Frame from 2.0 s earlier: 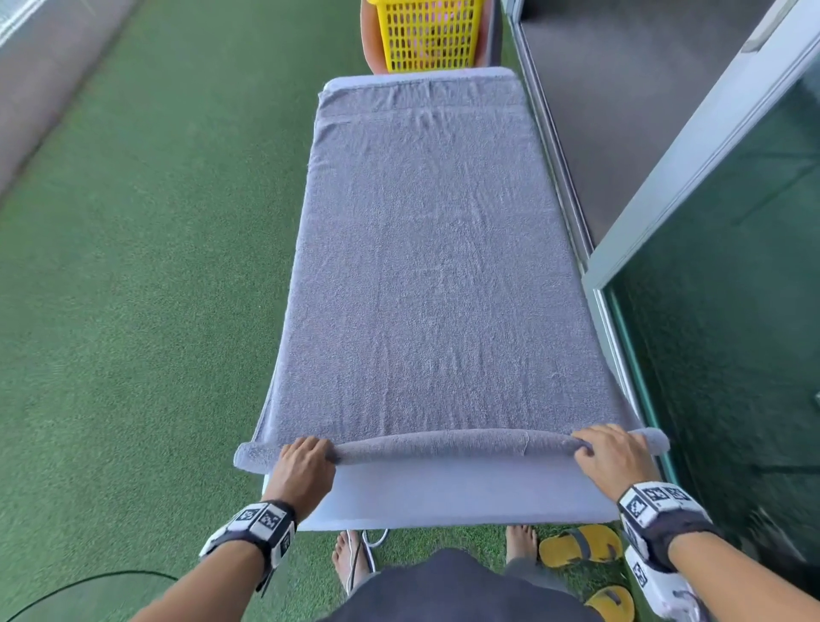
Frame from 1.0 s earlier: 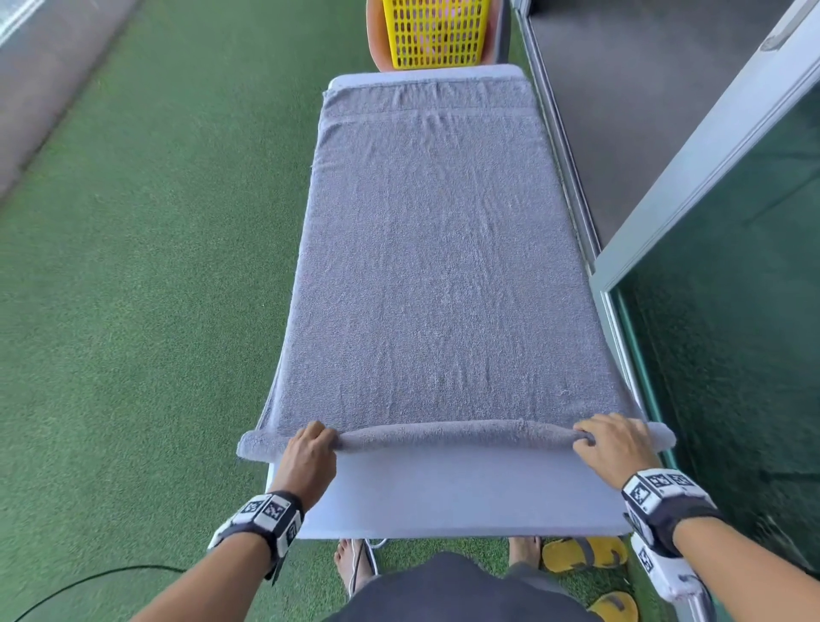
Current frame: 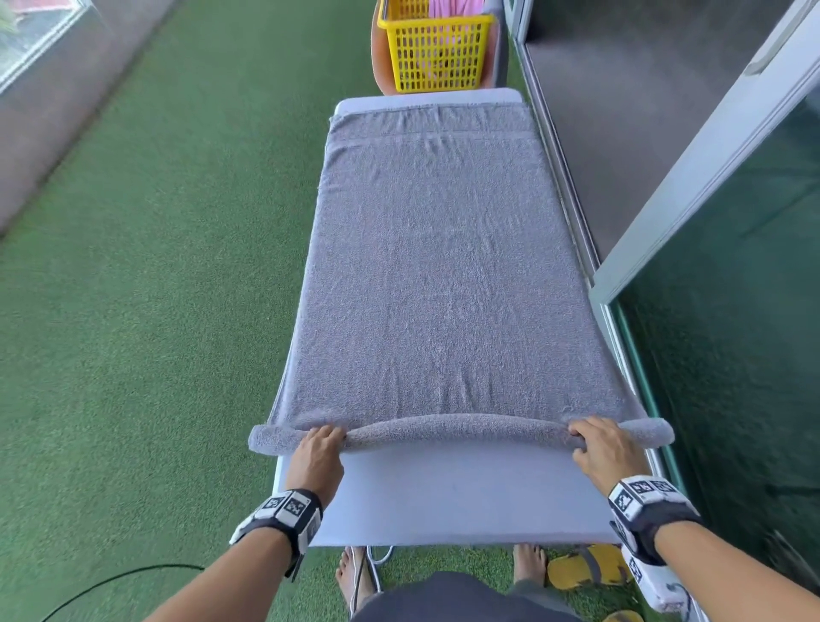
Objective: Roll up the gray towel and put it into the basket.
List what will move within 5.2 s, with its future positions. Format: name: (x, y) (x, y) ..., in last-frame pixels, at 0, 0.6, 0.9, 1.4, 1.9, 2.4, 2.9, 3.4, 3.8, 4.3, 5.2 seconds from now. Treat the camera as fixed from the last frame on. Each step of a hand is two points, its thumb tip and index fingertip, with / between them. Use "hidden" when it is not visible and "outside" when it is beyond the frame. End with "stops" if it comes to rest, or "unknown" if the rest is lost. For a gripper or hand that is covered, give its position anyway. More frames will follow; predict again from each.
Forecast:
gray towel: (446, 276) (450, 307) (452, 325) (454, 321) (449, 315) (449, 303) (448, 296) (448, 290) (450, 298) (450, 327) (455, 354)
left hand: (326, 466)/(344, 452) (330, 526)/(343, 501) (334, 556)/(344, 534) (328, 504)/(337, 491) (332, 521)/(346, 489) (328, 473)/(338, 461) (338, 477)/(349, 449) (328, 437)/(346, 421) (342, 478)/(355, 458) (336, 519)/(349, 497) (334, 487)/(340, 466)
right hand: (583, 455)/(571, 439) (597, 527)/(584, 491) (600, 566)/(590, 530) (606, 490)/(595, 481) (595, 500)/(584, 481) (597, 461)/(588, 458) (582, 471)/(574, 449) (577, 412)/(565, 395) (576, 477)/(571, 435) (590, 523)/(575, 484) (580, 480)/(569, 457)

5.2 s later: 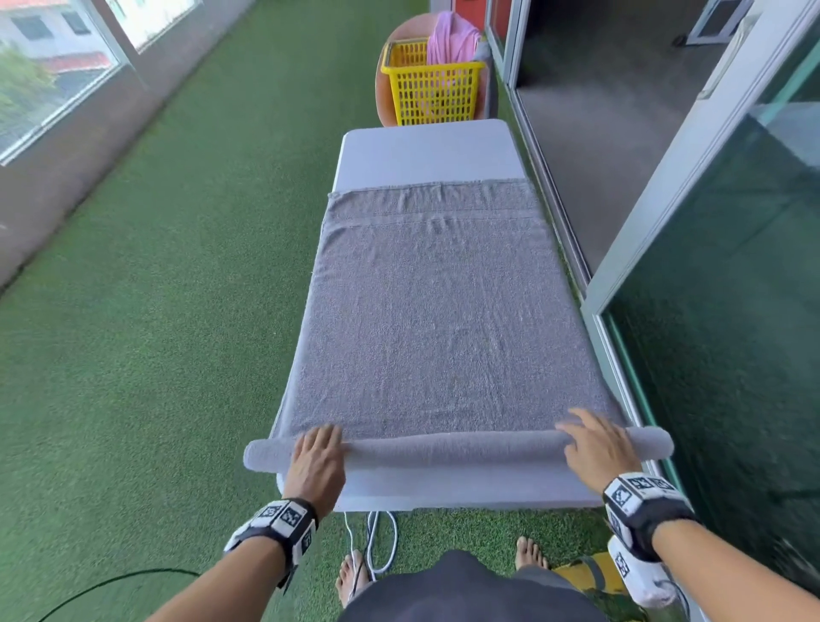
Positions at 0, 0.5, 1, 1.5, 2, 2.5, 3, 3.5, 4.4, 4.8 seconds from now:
gray towel: (446, 330) (444, 327) (447, 335) (447, 348) (449, 361) (451, 379) (454, 388) (458, 386) (462, 410) (466, 410)
left hand: (336, 448)/(342, 435) (341, 453)/(340, 418) (360, 466)/(345, 427) (348, 495)/(349, 462) (347, 467)/(355, 443) (349, 457)/(355, 442) (350, 434)/(361, 423) (358, 427)/(364, 398) (365, 434)/(360, 427) (367, 427)/(361, 425)
right hand: (561, 440)/(552, 423) (555, 431)/(555, 407) (546, 451)/(550, 415) (572, 475)/(561, 438) (572, 468)/(560, 437) (576, 460)/(565, 447) (570, 455)/(561, 438) (566, 461)/(559, 434) (563, 438)/(555, 411) (573, 430)/(558, 401)

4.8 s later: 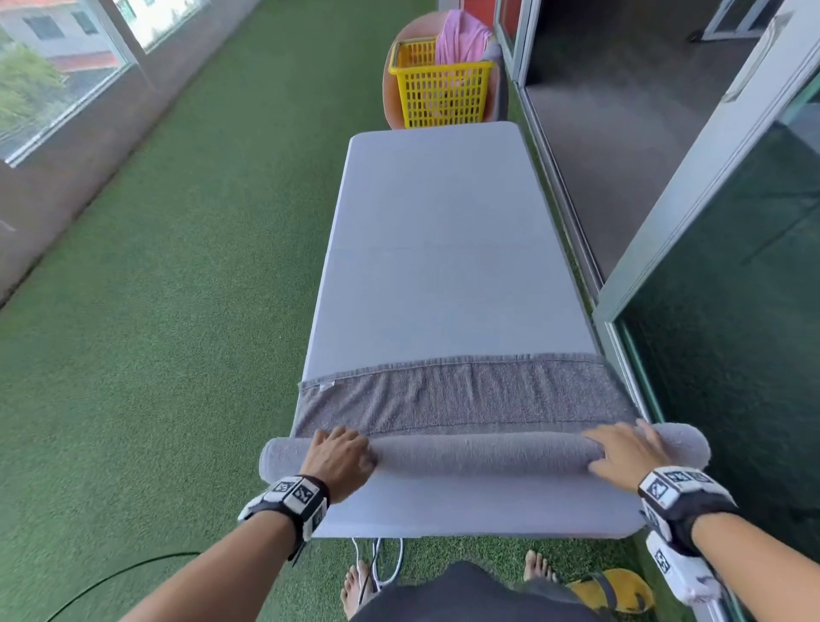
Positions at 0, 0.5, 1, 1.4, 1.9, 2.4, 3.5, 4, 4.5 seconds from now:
gray towel: (477, 433) (481, 404) (477, 369) (454, 382) (416, 416) (339, 341) hidden hidden hidden
left hand: (374, 451)/(366, 447) (363, 402)/(361, 393) (363, 382)/(355, 348) (383, 423)/(374, 425) (376, 493)/(383, 474) (122, 543)/(131, 539) unknown
right hand: (591, 457)/(574, 424) (589, 397)/(580, 374) (562, 378)/(572, 344) (484, 439)/(511, 449) (376, 455)/(456, 419) (318, 354)/(363, 322) unknown

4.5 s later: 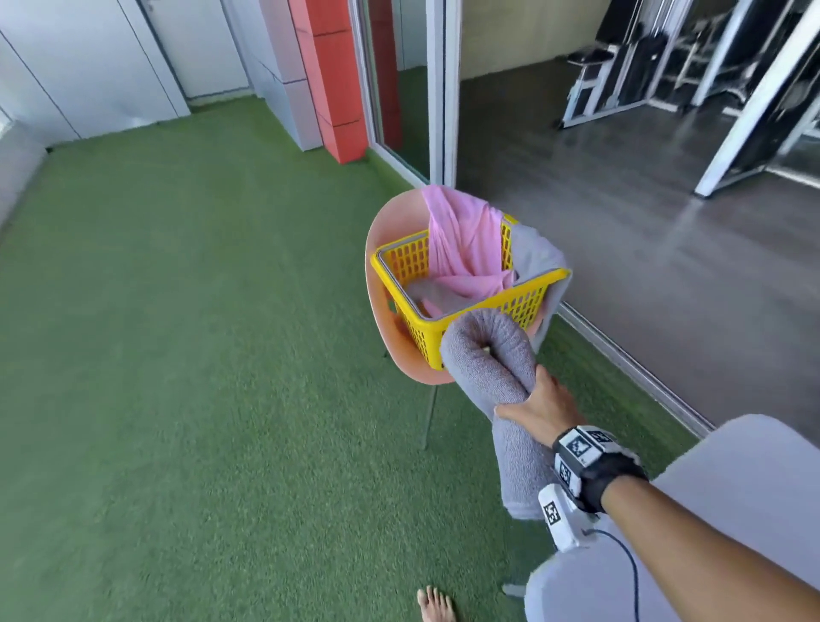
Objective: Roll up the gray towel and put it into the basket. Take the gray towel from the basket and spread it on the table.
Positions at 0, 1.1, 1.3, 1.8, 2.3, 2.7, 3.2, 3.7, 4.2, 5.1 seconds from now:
gray towel: (539, 263) (539, 263) (537, 254) (538, 274) (552, 230) (629, 192) (668, 247) (617, 305) (604, 284) (575, 249)

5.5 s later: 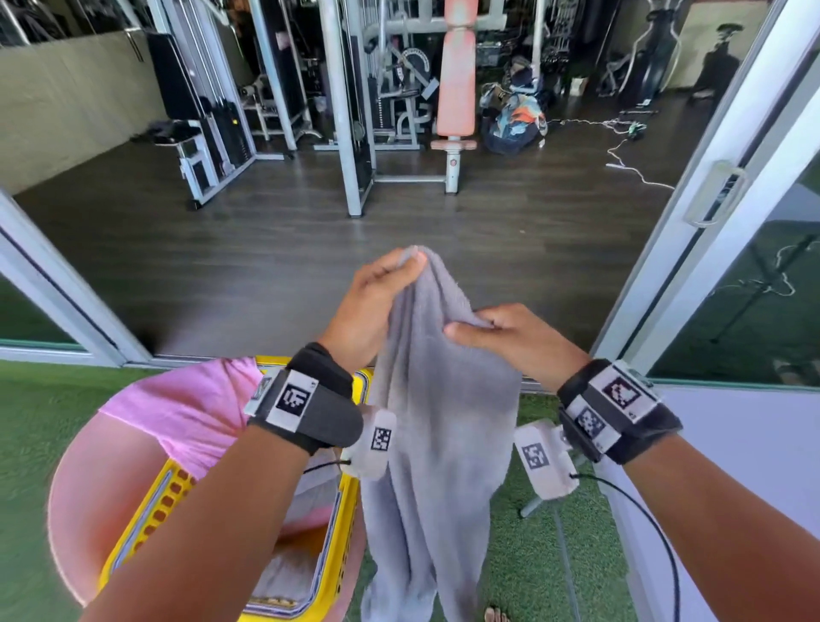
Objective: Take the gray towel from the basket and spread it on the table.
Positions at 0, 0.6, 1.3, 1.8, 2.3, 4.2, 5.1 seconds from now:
gray towel: (438, 430) (462, 429) (441, 407) (444, 420) (444, 420) (550, 450) (659, 502)
left hand: (427, 262)/(438, 280) (469, 311)/(488, 320) (409, 249)/(416, 254) (460, 273)/(475, 277) (447, 251)/(466, 261) (577, 376)/(577, 368) outside
right hand: (441, 328)/(482, 351) (475, 249)/(521, 286) (456, 313)/(507, 332) (477, 257)/(495, 282) (446, 262)/(453, 248) (678, 407)/(730, 420) (765, 391)/(768, 400)

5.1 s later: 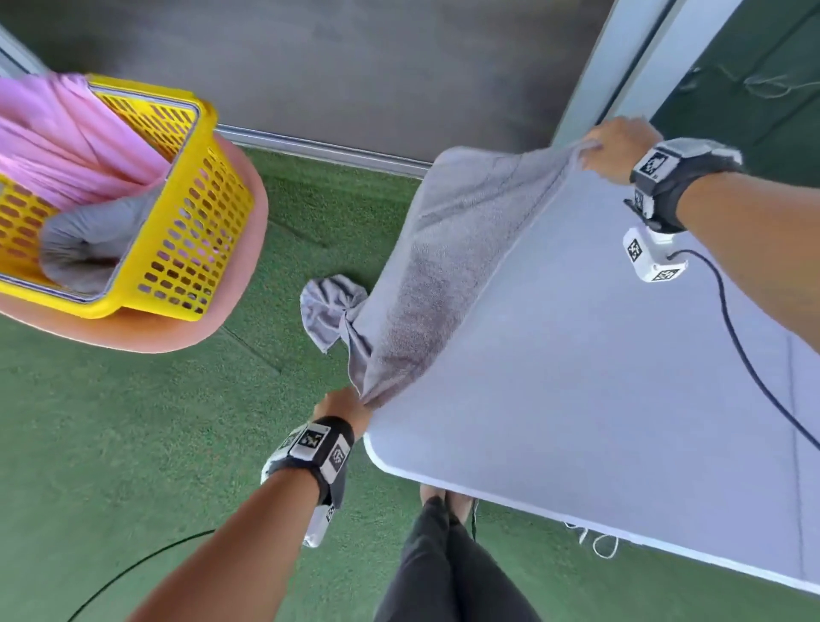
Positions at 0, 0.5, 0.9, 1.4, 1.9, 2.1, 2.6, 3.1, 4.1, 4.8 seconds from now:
gray towel: (429, 263) (512, 299) (517, 303) (622, 320) outside outside outside outside (803, 416) (739, 399)
left hand: (372, 405)/(356, 414) (632, 407)/(605, 408) (547, 425)/(534, 340) outside/(792, 411) outside outside outside outside (550, 439)/(558, 419) (423, 409)/(430, 406)
right hand: (595, 152)/(595, 166) (686, 204)/(698, 191) (545, 280)/(563, 239) (772, 321)/(779, 281) outside outside outside outside (691, 521)/(671, 495) (631, 496)/(626, 488)

